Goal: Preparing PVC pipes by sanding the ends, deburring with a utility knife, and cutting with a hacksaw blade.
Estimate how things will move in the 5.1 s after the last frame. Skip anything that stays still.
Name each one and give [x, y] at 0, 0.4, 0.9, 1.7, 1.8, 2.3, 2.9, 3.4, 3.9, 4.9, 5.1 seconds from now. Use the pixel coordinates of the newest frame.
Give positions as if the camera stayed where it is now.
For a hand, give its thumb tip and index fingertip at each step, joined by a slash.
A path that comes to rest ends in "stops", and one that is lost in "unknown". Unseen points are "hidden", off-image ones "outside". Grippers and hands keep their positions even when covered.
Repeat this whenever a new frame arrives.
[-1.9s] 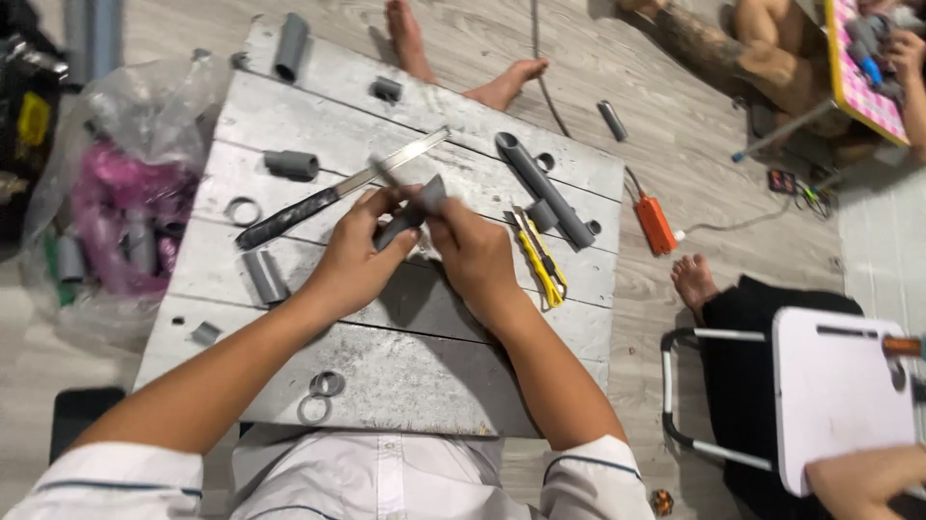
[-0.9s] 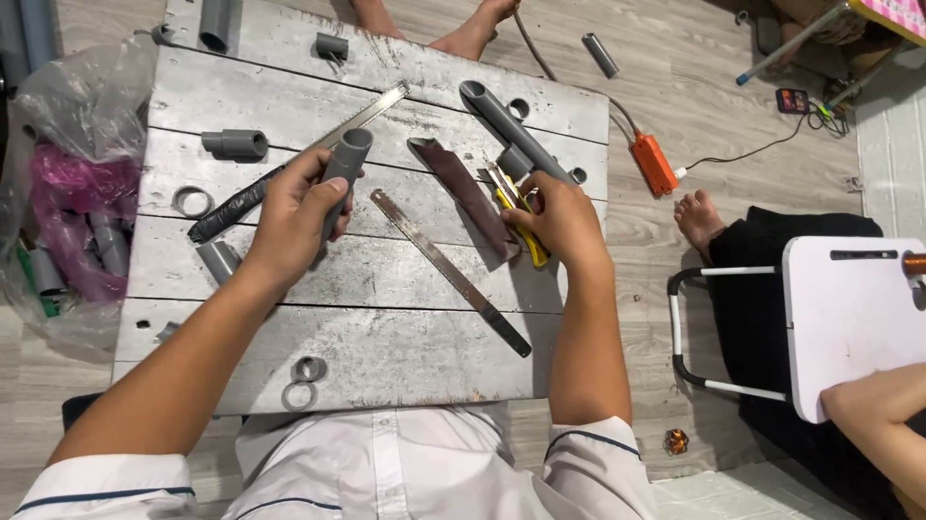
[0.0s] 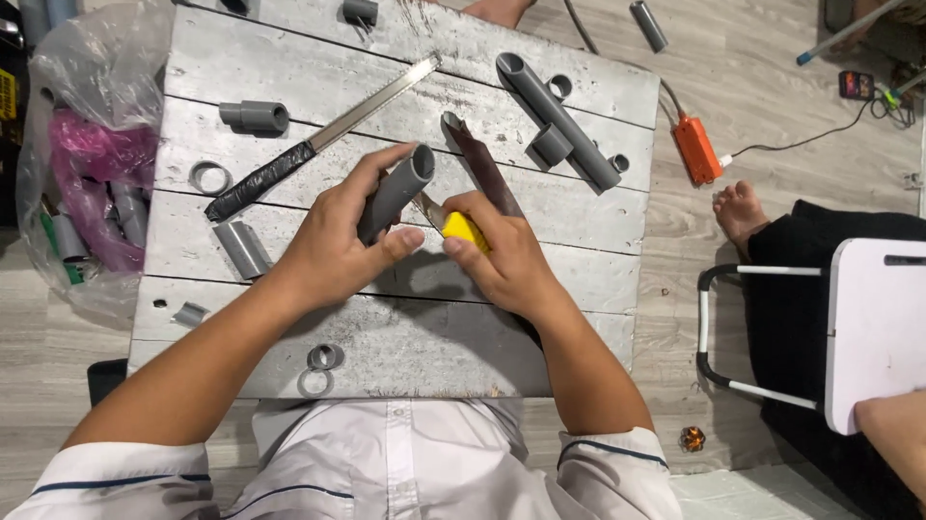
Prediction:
short gray PVC pipe with angled end: [395, 192] [394, 199] [394, 198] [386, 191] [395, 197] [398, 195] [376, 217] stops
yellow utility knife: [460, 230] [466, 232] [464, 231] [465, 239] [465, 237] [535, 194] [503, 203] [504, 215] [505, 209] stops
smartphone in black case: [107, 378] [107, 378] [107, 378] [107, 378] [107, 378] [107, 378] [107, 378] [110, 372] [75, 370] outside outside
left hand: [423, 233]/[411, 154] [428, 230]/[412, 194] [422, 223]/[397, 194] [432, 250]/[388, 189] [435, 253]/[392, 195] [389, 216]/[397, 177] [19, 327]/outside [150, 383]/[68, 370] [127, 383]/[34, 376] [49, 301]/outside [43, 303]/outside
right hand: [449, 239]/[445, 213] [445, 249]/[437, 221] [440, 248]/[435, 224] [443, 250]/[431, 226] [442, 251]/[429, 226] [531, 188]/[525, 172] [521, 173]/[532, 161] [510, 194]/[524, 170] [502, 189]/[520, 166] stops

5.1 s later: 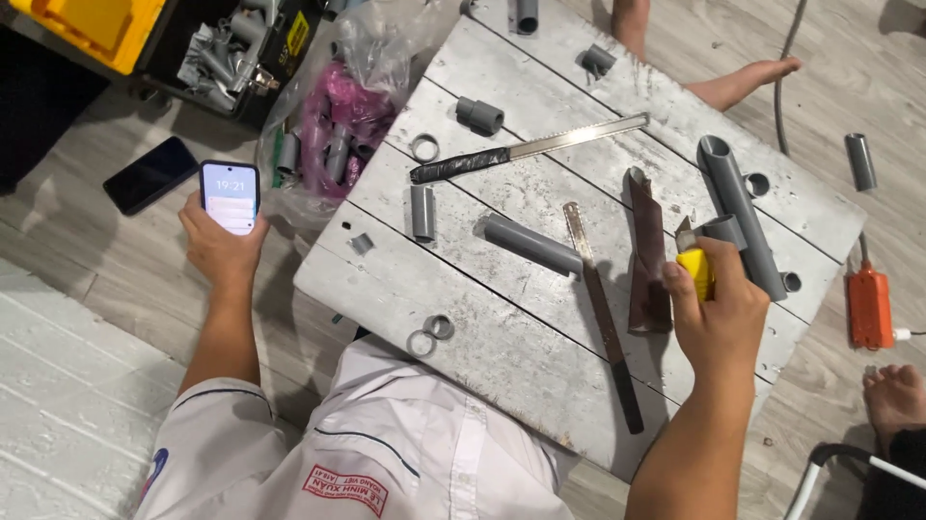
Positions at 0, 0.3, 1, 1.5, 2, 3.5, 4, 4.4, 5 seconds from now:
short gray PVC pipe with angled end: [531, 246] [531, 246] [531, 246] [531, 246] [531, 246] [567, 243] [568, 243] [571, 249] [543, 195]
yellow utility knife: [693, 269] [683, 268] [681, 269] [675, 268] [675, 267] [622, 284] [622, 284] [622, 287] [655, 279]
smartphone in black case: [229, 199] [229, 193] [235, 194] [235, 198] [250, 242] [282, 271] stops
left hand: [258, 214]/[200, 193] [257, 209]/[201, 187] [262, 209]/[204, 185] [262, 211]/[204, 192] [274, 258]/[228, 244] [573, 234]/[590, 242] [574, 248]/[583, 256] [586, 259]/[583, 258] [560, 194]/[562, 220]
right hand: [669, 259]/[694, 248] [663, 260]/[686, 246] [655, 261]/[683, 246] [651, 261]/[678, 244] [655, 268]/[676, 250] [611, 283]/[606, 254] [611, 283]/[602, 254] [613, 283]/[608, 251] [640, 269]/[655, 245]

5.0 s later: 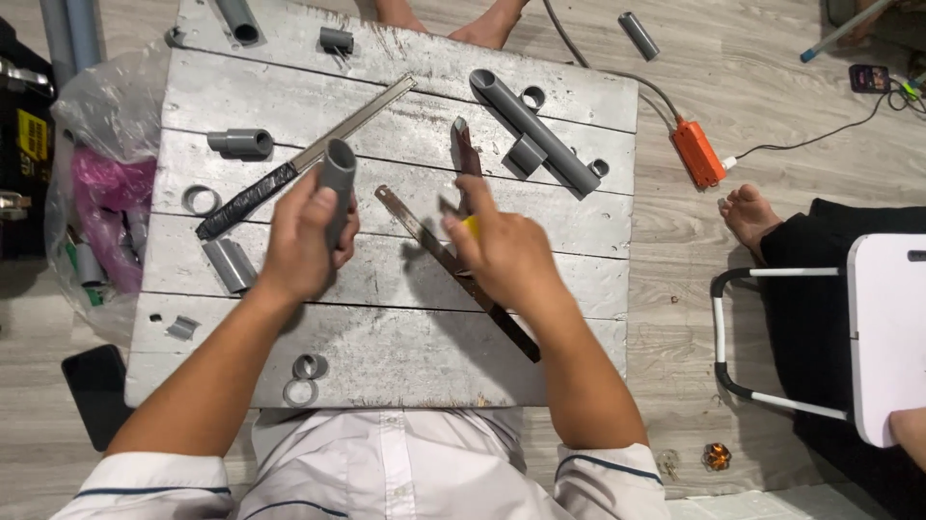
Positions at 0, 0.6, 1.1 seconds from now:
short gray PVC pipe with angled end: [334, 191] [346, 200] [355, 195]
yellow utility knife: [469, 227] [511, 229] [507, 186]
left hand: [333, 188]/[360, 209] [336, 182]/[370, 180] [349, 201]/[359, 180]
right hand: [448, 225]/[458, 194] [494, 192]/[516, 186] [477, 195]/[505, 175]

